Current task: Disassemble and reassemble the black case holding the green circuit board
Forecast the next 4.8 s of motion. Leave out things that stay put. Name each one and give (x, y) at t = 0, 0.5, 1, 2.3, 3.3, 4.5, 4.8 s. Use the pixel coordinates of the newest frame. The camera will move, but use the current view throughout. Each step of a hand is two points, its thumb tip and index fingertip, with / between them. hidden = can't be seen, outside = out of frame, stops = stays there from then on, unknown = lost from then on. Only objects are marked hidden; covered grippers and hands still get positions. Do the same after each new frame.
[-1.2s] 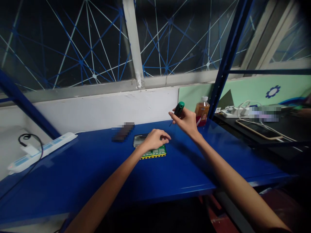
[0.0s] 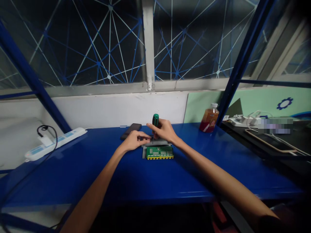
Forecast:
green and black screwdriver: (155, 125) (151, 130) stops
right hand: (150, 125)/(155, 130) (145, 130)/(153, 135) (145, 131)/(152, 135) (147, 132)/(148, 135) stops

